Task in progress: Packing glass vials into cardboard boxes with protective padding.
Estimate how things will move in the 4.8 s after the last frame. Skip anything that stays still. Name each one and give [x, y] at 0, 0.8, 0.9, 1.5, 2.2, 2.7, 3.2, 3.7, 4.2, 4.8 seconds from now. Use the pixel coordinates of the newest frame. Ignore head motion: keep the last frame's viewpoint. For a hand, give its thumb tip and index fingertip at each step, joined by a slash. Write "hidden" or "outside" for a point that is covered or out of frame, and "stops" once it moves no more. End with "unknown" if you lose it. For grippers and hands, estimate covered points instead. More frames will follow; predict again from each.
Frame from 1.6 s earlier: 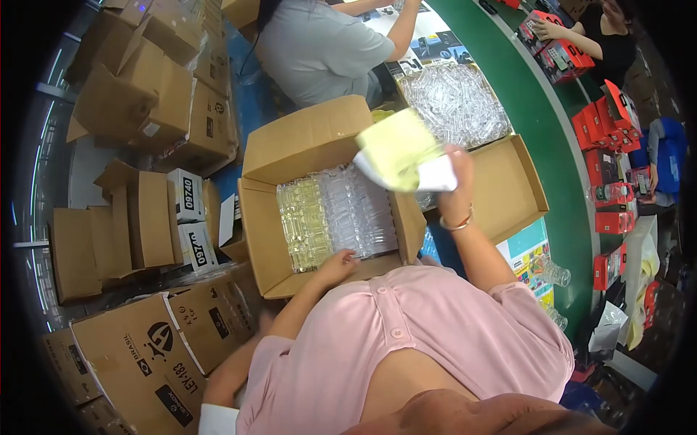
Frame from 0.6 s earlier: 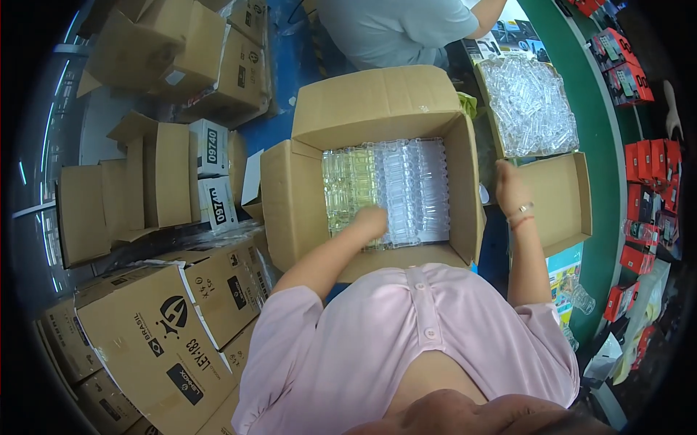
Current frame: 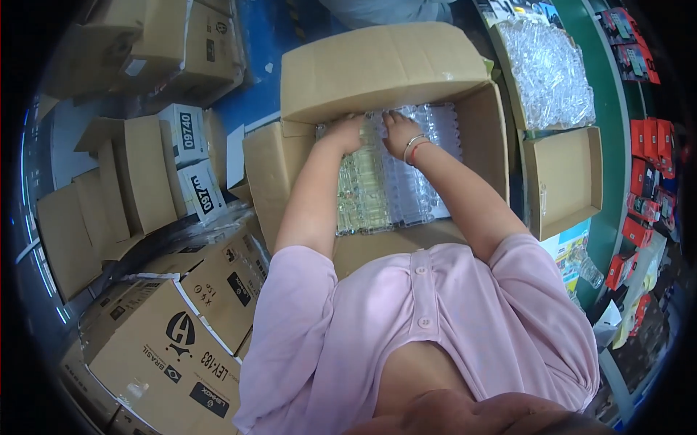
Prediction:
bunch of clear glass vials: [376, 147] [388, 173] [389, 180] [371, 219] [383, 206] [498, 181] [571, 172] [559, 180] stops
bunch of clear glass vials: hidden hidden hidden hidden hidden hidden hidden hidden [430, 167] [408, 187]
left hand: [362, 136]/[365, 120] [372, 176]/[374, 157] [368, 185]/[370, 168] [374, 229]/[377, 210] [397, 203]/[391, 177] [487, 196]/[488, 163] [564, 179]/[569, 151] [546, 156]/[553, 137] [403, 141]/[389, 103] [407, 149]/[405, 123]
right hand: [387, 141]/[386, 120] [407, 166]/[402, 159] [412, 176]/[407, 167] [375, 221]/[377, 216] [378, 184]/[387, 174] [494, 194]/[509, 174] [571, 174]/[573, 167] [567, 180]/[582, 176] [441, 193]/[435, 170] [421, 225]/[426, 221]

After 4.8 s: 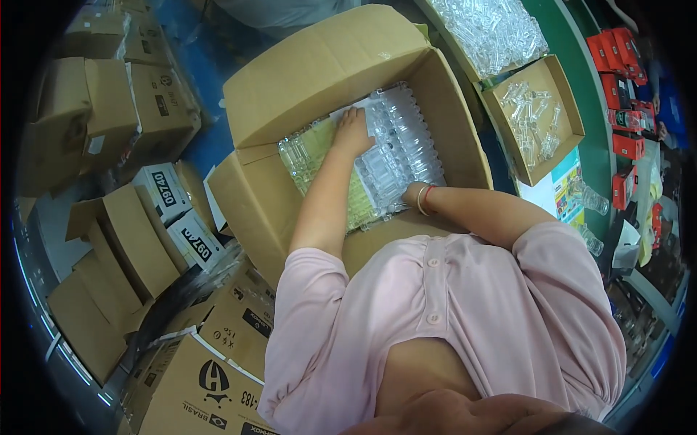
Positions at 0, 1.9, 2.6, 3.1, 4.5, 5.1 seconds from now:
bunch of clear glass vials: [383, 174] [556, 117] [571, 118] hidden hidden hidden
bunch of clear glass vials: [414, 136] [414, 136] [414, 136] [407, 151] [402, 158] [408, 115]
left hand: [372, 137]/[362, 112] [544, 114]/[535, 106] [389, 75]/[383, 65] [404, 112]/[392, 86] [416, 161]/[415, 156] [413, 147]/[389, 120]
right hand: [410, 207]/[415, 201] [540, 115]/[547, 105] [531, 113]/[530, 98] [424, 202]/[415, 188] [416, 152]/[413, 164] [421, 132]/[421, 114]

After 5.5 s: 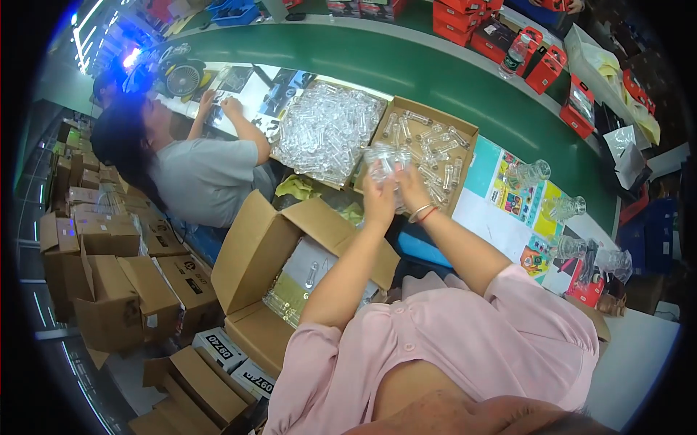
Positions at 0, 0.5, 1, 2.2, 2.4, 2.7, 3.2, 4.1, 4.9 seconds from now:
bunch of clear glass vials: [387, 166] [422, 169] hidden hidden hidden hidden hidden hidden hidden
bunch of clear glass vials: hidden hidden [302, 325] [307, 310] [310, 309] [308, 312] [273, 280] [420, 162] hidden
left hand: [391, 177]/[373, 161] [410, 169]/[401, 160] [296, 292]/[282, 288] [341, 325]/[321, 324] [337, 317]/[322, 317] [326, 308]/[321, 306] [291, 280]/[272, 272] [335, 157]/[312, 164] [325, 151]/[298, 159]
right hand: [396, 169]/[400, 171] [435, 165]/[443, 150] [320, 276]/[306, 268] [315, 272]/[312, 267] [319, 296]/[316, 288] [311, 311]/[314, 299] [274, 282]/[270, 261] [429, 166]/[432, 144] [420, 194]/[416, 175]

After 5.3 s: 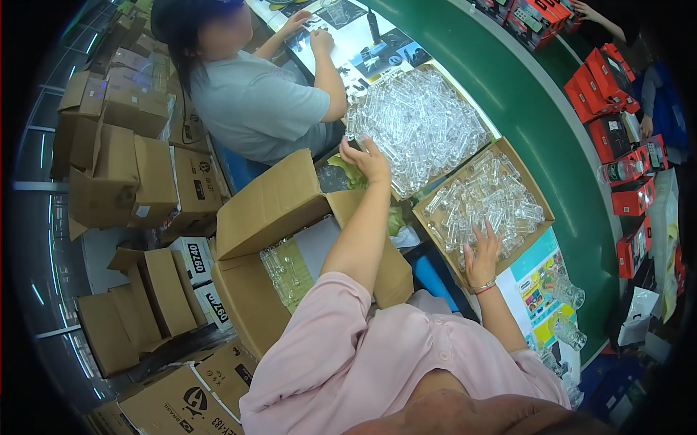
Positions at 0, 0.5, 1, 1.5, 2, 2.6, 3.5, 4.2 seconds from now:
clear glass vial: [352, 136] [348, 115] [343, 116] [345, 120] [353, 102] [347, 103] hidden hidden
bunch of clear glass vials: [282, 272] [282, 272] hidden hidden hidden hidden hidden [277, 258]
left hand: [368, 136]/[345, 135] [358, 126]/[347, 123] [344, 125]/[335, 125] [338, 114]/[332, 110] [342, 107]/[336, 104] [347, 108]/[344, 97] [290, 235]/[284, 222] [294, 256]/[263, 259]
right hand: [469, 246]/[477, 228] [470, 246]/[477, 231] [472, 246]/[479, 231] [470, 245]/[477, 230] [470, 249]/[476, 233] [472, 250]/[478, 234] [433, 258]/[432, 239] [300, 264]/[308, 255]

